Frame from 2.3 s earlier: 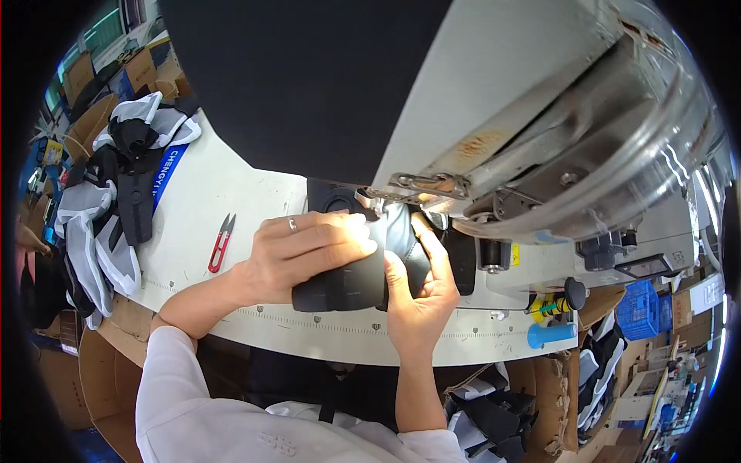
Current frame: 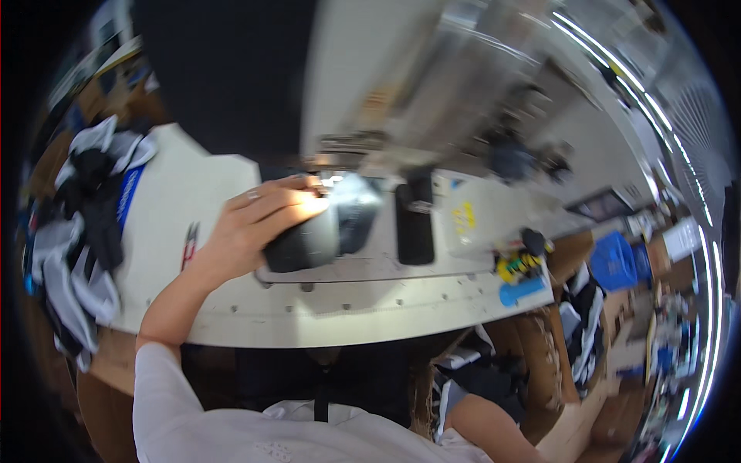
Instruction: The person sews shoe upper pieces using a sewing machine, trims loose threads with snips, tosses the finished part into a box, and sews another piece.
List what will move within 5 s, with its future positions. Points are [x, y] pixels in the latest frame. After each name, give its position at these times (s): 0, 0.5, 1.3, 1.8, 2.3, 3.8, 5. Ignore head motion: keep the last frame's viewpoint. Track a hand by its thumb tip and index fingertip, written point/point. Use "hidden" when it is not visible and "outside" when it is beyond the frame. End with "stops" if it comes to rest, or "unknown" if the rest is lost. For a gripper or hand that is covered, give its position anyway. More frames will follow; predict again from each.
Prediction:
black and grey shoe upper: [318, 231] [318, 228] [321, 233] [327, 230] [332, 227] [328, 207] [328, 182]
left hand: [298, 232]/[317, 207] [293, 234]/[308, 210] [299, 238]/[317, 208] [311, 256]/[324, 226] [300, 258]/[321, 230] [295, 241]/[313, 227] [301, 206]/[312, 195]

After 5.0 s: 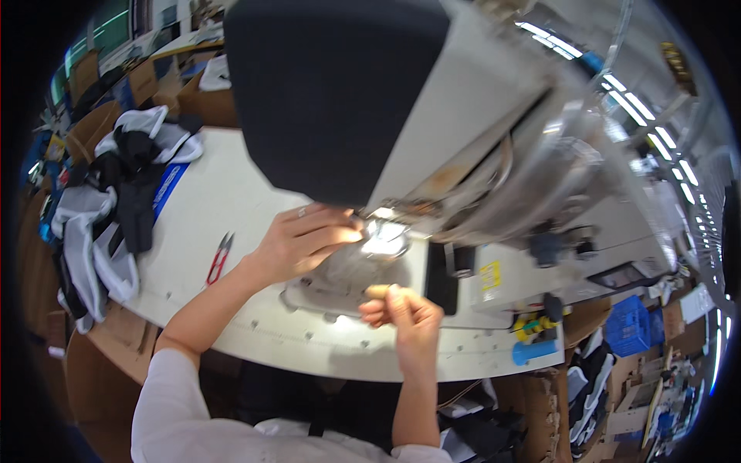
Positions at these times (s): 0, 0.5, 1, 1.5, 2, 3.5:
black and grey shoe upper: [365, 226] [307, 236] [270, 320] [217, 339] [302, 323] [325, 306]
left hand: [336, 244]/[349, 235] [295, 244]/[288, 205] [249, 309]/[234, 292] [175, 376]/[162, 326] [239, 319]/[234, 285] [326, 261]/[324, 262]
right hand: [393, 289]/[371, 290] [308, 289]/[334, 251] [338, 317]/[340, 304] [297, 302]/[273, 276] [382, 276]/[375, 272] [382, 267]/[385, 254]

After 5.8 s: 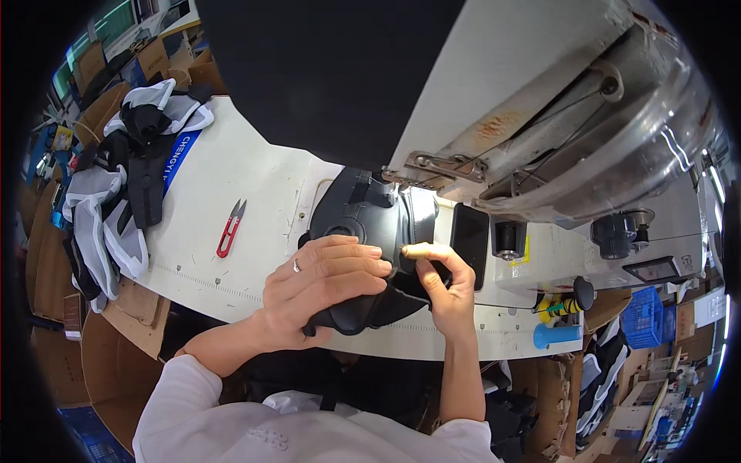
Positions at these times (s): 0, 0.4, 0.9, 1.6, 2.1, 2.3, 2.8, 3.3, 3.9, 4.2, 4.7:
black and grey shoe upper: [365, 237] [377, 237] [378, 243] [397, 251] [397, 248] [392, 244] [355, 269] [374, 192] [358, 202] [360, 209] [364, 218]
left hand: [346, 308]/[375, 280] [313, 295]/[363, 268] [327, 286]/[373, 262] [326, 259]/[375, 231] [336, 248]/[381, 220] [334, 246]/[380, 219] [310, 224]/[314, 204] [341, 190]/[362, 177] [348, 244]/[360, 239] [349, 240]/[364, 236] [346, 224]/[365, 225]
right hand: [418, 265]/[413, 249] [410, 271]/[393, 258] [423, 250]/[411, 239] [431, 224]/[437, 211] [440, 218]/[441, 207] [437, 214]/[441, 205] [393, 258]/[407, 243] [437, 196]/[421, 194] [416, 199]/[416, 180] [419, 203]/[418, 186] [429, 219]/[432, 189]

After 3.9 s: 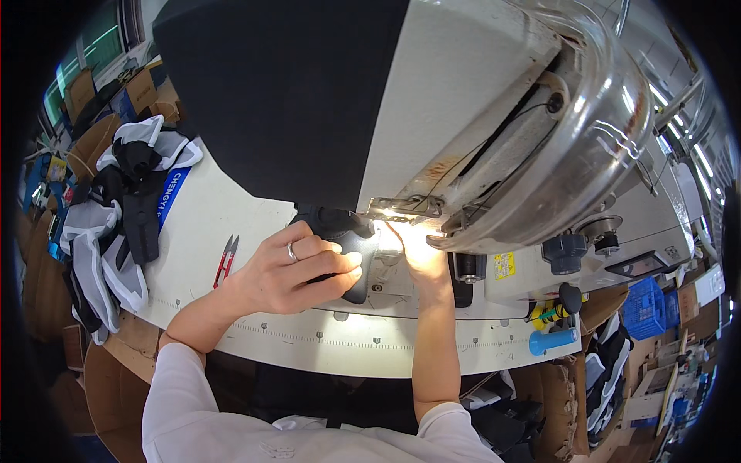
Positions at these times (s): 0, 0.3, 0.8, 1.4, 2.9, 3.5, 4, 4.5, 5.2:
black and grey shoe upper: [345, 237] [348, 244] [352, 252] [351, 247] [334, 321] [327, 317] [326, 308] [340, 305] [338, 320]
red thread snips: [226, 260] [226, 260] [226, 260] [226, 260] [226, 260] [226, 260] [226, 260] [226, 260] [217, 285]
left hand: [337, 278]/[348, 273] [338, 274]/[351, 270] [334, 260]/[351, 260] [327, 261]/[353, 249] [345, 197]/[347, 191] [346, 197]/[347, 189] [338, 191]/[343, 183] [339, 180]/[342, 168] [207, 295]/[213, 278]
right hand: [402, 228]/[400, 210] [405, 232]/[403, 215] [415, 247]/[417, 217] [426, 231]/[415, 219] [361, 256]/[369, 254] [356, 256]/[360, 258] [358, 253]/[364, 253] [382, 256]/[377, 259] [311, 349]/[314, 354]

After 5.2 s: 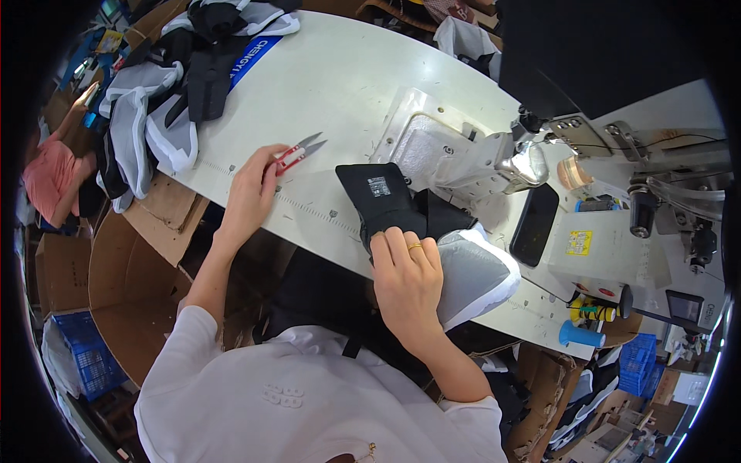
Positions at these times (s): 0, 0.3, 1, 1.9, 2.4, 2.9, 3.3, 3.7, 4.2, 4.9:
black and grey shoe upper: [423, 231] [410, 240] [418, 243] [468, 327] [538, 441] [459, 406] hidden hidden hidden hidden
red thread snips: [295, 154] [304, 220] [371, 198] [442, 252] [356, 146] [339, 144] stops
black and grey shoe upper: [204, 88] [204, 88] [204, 88] [204, 88] [204, 88] [204, 88] [204, 88] [209, 63] [424, 11] [481, 178]
left hand: [271, 165]/[285, 149] [288, 220]/[302, 198] [364, 201]/[374, 183] [433, 251]/[450, 225] [348, 142]/[354, 122] [355, 149]/[357, 117] [247, 119]/[238, 91] [201, 72]/[192, 70] outside [431, 183]/[429, 181]
right hand: [380, 254]/[384, 261] [366, 260]/[368, 263] [358, 261]/[361, 264] [515, 319]/[501, 290] [553, 452]/[556, 452] [455, 436]/[459, 439] [553, 424]/[560, 419] [534, 310]/[538, 295] [558, 159]/[549, 148] [524, 190]/[530, 194]

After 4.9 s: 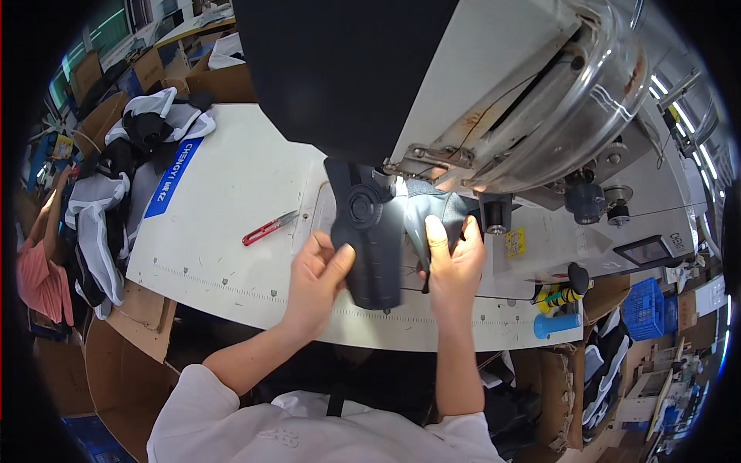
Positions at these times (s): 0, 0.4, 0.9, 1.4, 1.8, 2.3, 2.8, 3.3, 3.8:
black and grey shoe upper: [388, 226] [397, 229] [364, 231] [367, 229] [373, 245] stops
left hand: [346, 245]/[345, 243] [357, 231]/[378, 215] [367, 235]/[383, 212] [376, 234]/[386, 203] [365, 239]/[382, 216] [363, 237]/[381, 215] [367, 235]/[382, 212] [371, 250]/[386, 218] [364, 240]/[384, 219]
right hand: [431, 222]/[440, 223] [432, 225]/[468, 212] [463, 208]/[449, 227] [437, 245]/[421, 224] [419, 240]/[416, 231] [419, 241]/[414, 219] [410, 235]/[418, 218] [398, 240]/[422, 220] [403, 234]/[423, 220]

